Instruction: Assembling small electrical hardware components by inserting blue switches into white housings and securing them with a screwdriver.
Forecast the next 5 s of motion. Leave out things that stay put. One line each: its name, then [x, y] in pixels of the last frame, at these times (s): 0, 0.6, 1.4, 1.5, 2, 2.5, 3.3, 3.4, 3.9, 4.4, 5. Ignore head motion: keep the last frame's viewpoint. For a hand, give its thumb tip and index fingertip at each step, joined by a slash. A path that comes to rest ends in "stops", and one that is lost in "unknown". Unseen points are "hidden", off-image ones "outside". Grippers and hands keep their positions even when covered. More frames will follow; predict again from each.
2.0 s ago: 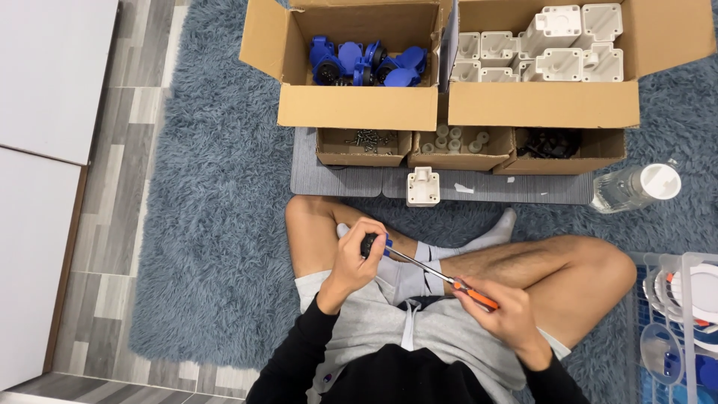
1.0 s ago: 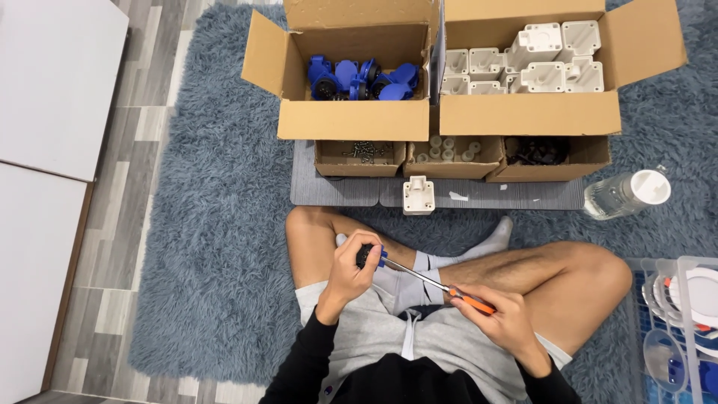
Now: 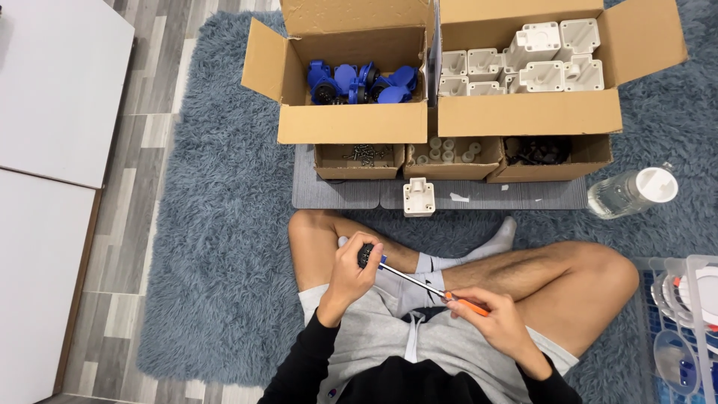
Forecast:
blue and black socket with flip lid: [370, 257] [372, 257] [374, 255] [372, 255] [370, 249] [374, 247] [368, 242] [371, 242] [368, 244] [355, 246] [384, 258]
orange-handled screwdriver: [445, 295] [451, 296] [409, 276] [401, 275] [400, 267] [414, 275] [420, 281] [421, 279] [419, 281] [421, 273] [418, 267]
left hand: [380, 247]/[379, 247] [382, 246]/[382, 247] [395, 258]/[382, 245] [393, 257]/[381, 244] [391, 247]/[381, 240] [395, 247]/[383, 241] [384, 235]/[381, 235] [385, 235]/[381, 236] [382, 234]/[378, 237] [371, 237]/[365, 237] [407, 264]/[396, 240]
right hand: [454, 308]/[451, 295] [455, 306]/[450, 296] [462, 301]/[464, 290] [461, 297]/[465, 288] [455, 298]/[458, 285] [460, 290]/[462, 280] [458, 296]/[461, 280] [460, 293]/[461, 278] [449, 299]/[452, 280] [459, 293]/[458, 272] [427, 298]/[421, 281]

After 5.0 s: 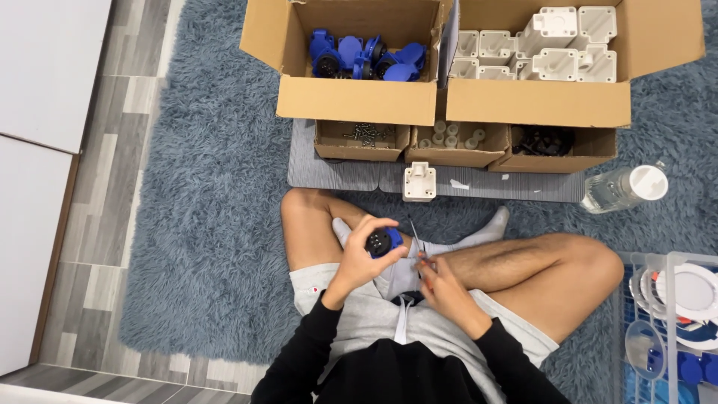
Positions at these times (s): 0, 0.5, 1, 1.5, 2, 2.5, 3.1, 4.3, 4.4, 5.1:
blue and black socket with flip lid: [383, 242] [409, 254] [418, 265] [423, 268] [421, 275] [418, 275] [420, 275] [422, 260] [421, 260] [427, 255]
orange-handled screwdriver: [424, 256] [434, 267] stops
left hand: [406, 250]/[397, 225] [404, 238]/[426, 239] [406, 238]/[429, 248] [411, 246]/[433, 265] [413, 246]/[430, 270] [409, 246]/[429, 265] [412, 249]/[426, 273] [435, 286]/[429, 243] [434, 283]/[428, 243] [427, 270]/[427, 237]
right hand: [421, 284]/[416, 267] [412, 278]/[425, 234] [407, 279]/[417, 244] [453, 247]/[433, 255] [424, 294]/[428, 263] [406, 291]/[423, 259] [430, 288]/[430, 262] [437, 262]/[440, 234] stops

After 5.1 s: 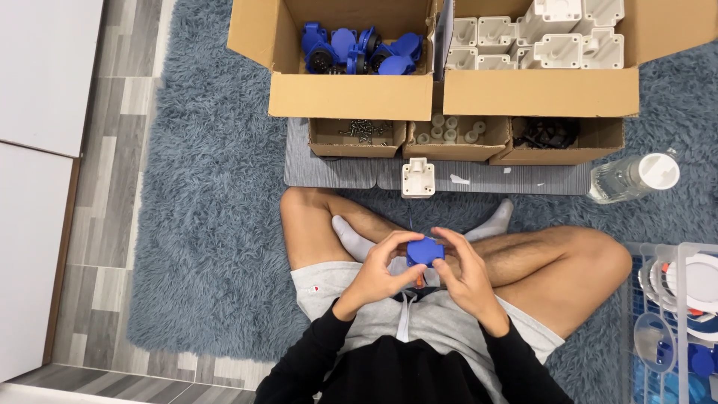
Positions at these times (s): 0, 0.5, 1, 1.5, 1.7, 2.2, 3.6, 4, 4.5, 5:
blue and black socket with flip lid: [424, 252] [420, 251] [421, 250] [420, 249] [421, 249] [421, 251] [404, 221] [310, 51] [322, 48] [336, 45]
left hand: [425, 268]/[424, 235] [416, 255]/[421, 231] [424, 266]/[423, 236] [417, 257]/[421, 230] [421, 261]/[422, 234] [426, 274]/[411, 219] [407, 240]/[404, 215] [317, 71]/[308, 45] [382, 171]/[379, 159] [429, 202]/[403, 161]
right hand: [433, 259]/[435, 230] [425, 263]/[424, 248] [435, 256]/[435, 232] [427, 264]/[428, 249] [427, 268]/[432, 238] [430, 260]/[434, 240] [439, 251]/[442, 226] [448, 244]/[450, 229] [457, 225]/[459, 213] [442, 192]/[450, 177]

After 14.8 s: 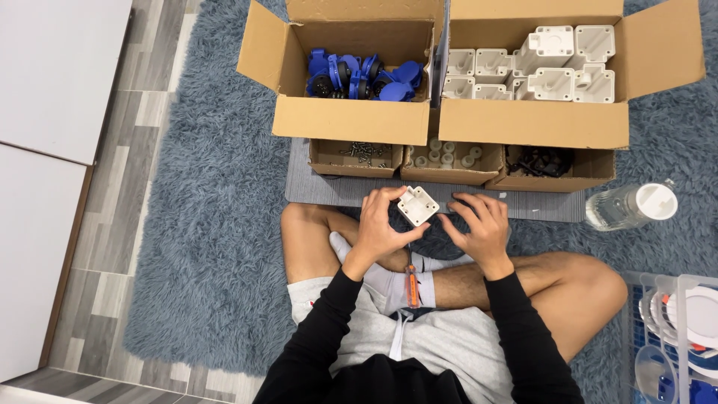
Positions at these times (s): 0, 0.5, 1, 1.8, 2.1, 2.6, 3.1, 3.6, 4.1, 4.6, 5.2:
left hand: [424, 226]/[405, 189] [424, 227]/[405, 189] [424, 227]/[404, 189] [424, 227]/[405, 189] [424, 227]/[404, 190] [423, 227]/[404, 189] [423, 227]/[404, 189] [423, 227]/[405, 189] [421, 231]/[415, 186] [430, 226]/[414, 191] [431, 223]/[419, 196]

